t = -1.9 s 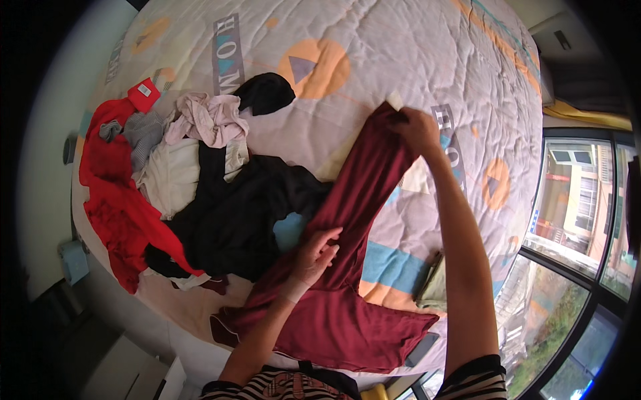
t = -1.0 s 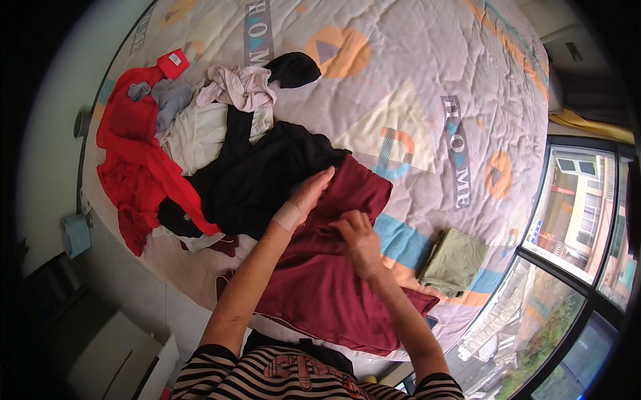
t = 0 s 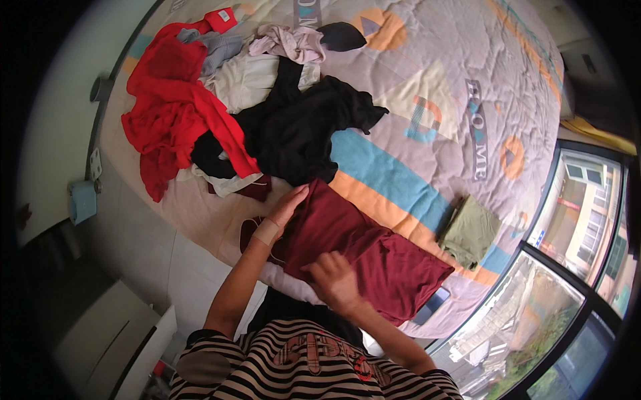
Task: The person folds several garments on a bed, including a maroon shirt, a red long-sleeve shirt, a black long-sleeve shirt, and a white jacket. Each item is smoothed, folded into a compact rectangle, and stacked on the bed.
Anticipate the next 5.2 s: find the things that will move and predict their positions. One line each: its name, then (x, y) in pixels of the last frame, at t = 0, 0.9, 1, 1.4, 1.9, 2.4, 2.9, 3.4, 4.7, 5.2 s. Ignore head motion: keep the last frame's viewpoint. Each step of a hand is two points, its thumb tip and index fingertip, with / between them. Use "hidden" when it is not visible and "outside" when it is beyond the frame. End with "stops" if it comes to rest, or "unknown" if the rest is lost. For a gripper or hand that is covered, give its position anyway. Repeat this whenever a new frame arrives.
maroon shirt: (356, 250) (373, 265) (382, 271) (416, 286) (418, 288) (404, 280) (401, 284) (382, 283) (349, 268) (369, 264)
left hand: (305, 188)/(311, 183) (280, 229)/(279, 209) (303, 253)/(305, 230) (360, 282)/(367, 268) (366, 265)/(376, 247) (370, 286)/(378, 270) (371, 265)/(370, 252) (335, 247)/(338, 232) (323, 288)/(319, 279) (280, 214)/(282, 210)
right hand: (314, 279)/(309, 269) (301, 242)/(302, 229) (314, 243)/(298, 240) (400, 292)/(384, 278) (407, 294)/(421, 292) (397, 289)/(421, 292) (415, 299)/(420, 294) (347, 295)/(356, 285) (385, 217)/(391, 216) (382, 271)/(379, 264)

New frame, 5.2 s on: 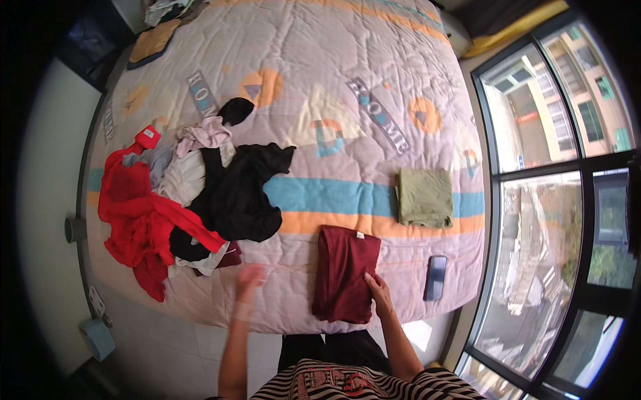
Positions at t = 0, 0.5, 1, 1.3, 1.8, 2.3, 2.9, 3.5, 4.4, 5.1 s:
maroon shirt: (346, 273) (359, 275) (454, 194) (427, 199) (433, 202) (425, 199) (432, 197) stops
red long-sleeve shirt: (148, 222) (148, 222) (148, 222) (148, 222) (148, 222) (148, 222) (136, 223) (202, 275) (262, 294) hidden
left hand: (259, 270)/(260, 266) (344, 272)/(339, 264) (441, 199)/(430, 185) (421, 232)/(420, 232) (421, 201)/(426, 181) (379, 222)/(377, 203) (167, 206)/(151, 205) (282, 348)/(278, 337) (239, 244)/(238, 240) unknown
right hand: (368, 276)/(365, 273) (371, 289)/(371, 275) (477, 213)/(470, 193) (449, 187)/(442, 173) (441, 184)/(448, 177) (460, 191)/(463, 189) (383, 268)/(384, 258) (268, 280)/(259, 282) (419, 279)/(414, 268) unknown

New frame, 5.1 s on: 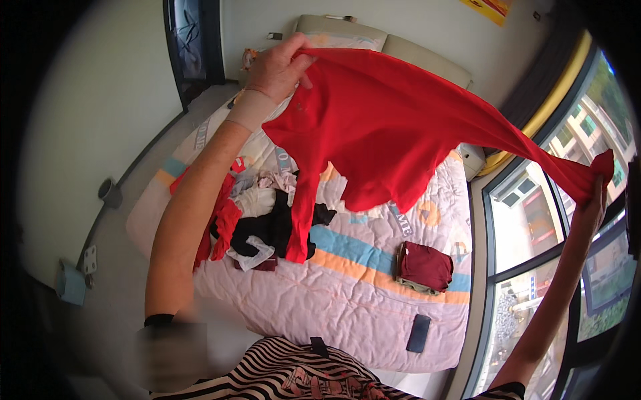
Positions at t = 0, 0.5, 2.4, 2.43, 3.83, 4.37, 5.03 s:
red long-sleeve shirt: (376, 125) (424, 121) (312, 303) (311, 303) (342, 288) (352, 303) (318, 299)
left hand: (311, 57)/(309, 55) outside (266, 268)/(268, 258) (280, 274)/(282, 266) (381, 241)/(383, 240) (399, 266)/(408, 267) (230, 249)/(228, 247)
right hand: (586, 188)/(599, 170) (610, 187)/(615, 174) (358, 344)/(357, 340) (356, 345)/(355, 340) (328, 340)/(339, 338) (338, 371)/(341, 373) (371, 321)/(386, 320)

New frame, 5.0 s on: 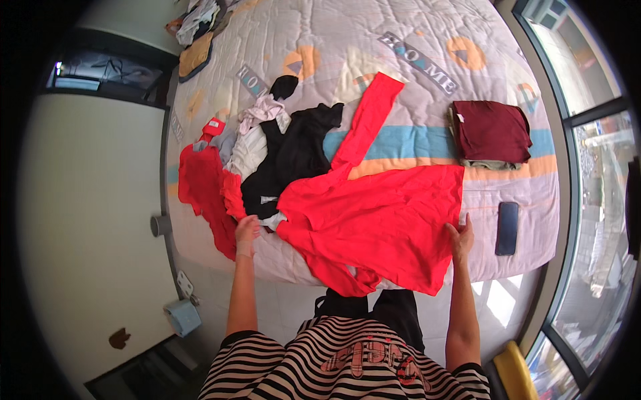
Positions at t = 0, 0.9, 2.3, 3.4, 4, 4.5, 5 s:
red long-sleeve shirt: (376, 220) (379, 220) (394, 222) (415, 275) (427, 300) (448, 292) (425, 292)
left hand: (255, 218)/(255, 214) (303, 195)/(298, 189) (307, 214)/(309, 207) (291, 280)/(296, 278) (322, 335)/(322, 330) (357, 334)/(359, 315) (342, 307)/(338, 294)
right hand: (448, 225)/(466, 215) (482, 224)/(475, 224) (538, 225)/(529, 213) (593, 234)/(591, 217) (609, 248)/(608, 228) (608, 245)/(607, 224) (575, 280)/(577, 257)

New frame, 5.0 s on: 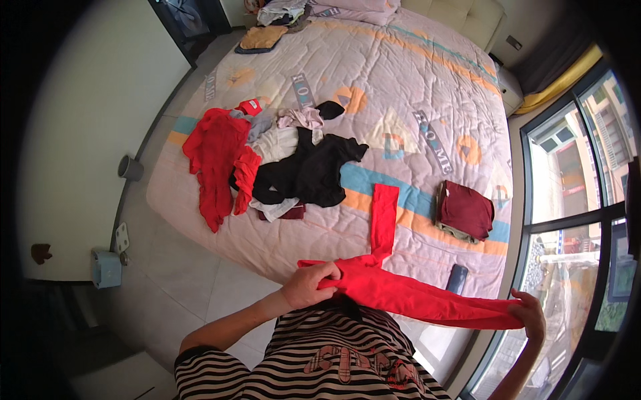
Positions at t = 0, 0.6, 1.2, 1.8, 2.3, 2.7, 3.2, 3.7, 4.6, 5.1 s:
red long-sleeve shirt: (401, 293) (402, 252) (502, 55) (341, 240) (356, 246) (368, 251) (359, 248) (354, 248) (359, 238) (359, 240)
left hand: (333, 290)/(335, 277) (303, 200)/(315, 195) outside (275, 236)/(280, 234) (344, 224)/(351, 213) (327, 221)/(330, 217) (310, 223)/(314, 220) (325, 225)/(328, 221) (342, 213)/(347, 209) (331, 247)/(333, 238)
right hand: (512, 309)/(514, 296) (508, 293)/(512, 264) (598, 184)/(598, 179) (398, 307)/(397, 304) (417, 257)/(426, 256) (387, 323)/(392, 319) (391, 310)/(389, 311) (409, 263)/(413, 263) (417, 291)/(422, 298) (403, 294)/(410, 298)

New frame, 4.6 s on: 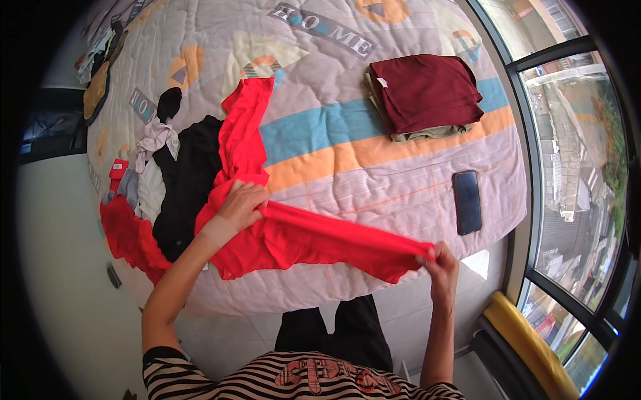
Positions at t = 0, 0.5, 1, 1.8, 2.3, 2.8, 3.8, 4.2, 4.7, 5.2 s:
red long-sleeve shirt: (295, 235) (305, 224) (309, 222) (304, 223) (306, 226) (285, 224) (284, 255) (256, 248) (255, 246) (248, 247)
left hand: (260, 210)/(259, 205) (276, 259)/(271, 248) (333, 260)/(337, 251) (332, 260)/(336, 250) (289, 239)/(283, 215) (229, 256)/(219, 249) (231, 273)/(224, 265) (248, 220)/(231, 206) (225, 123)/(230, 122) (223, 173)/(224, 165)
right hand: (417, 255)/(429, 259) (405, 251)/(417, 248) (415, 238)/(413, 248) (358, 235)/(356, 230) (372, 231)/(368, 220) (357, 205)/(353, 199) (292, 129)/(275, 119) (259, 98)/(262, 95) (259, 82)/(257, 74) (316, 79)/(316, 67)

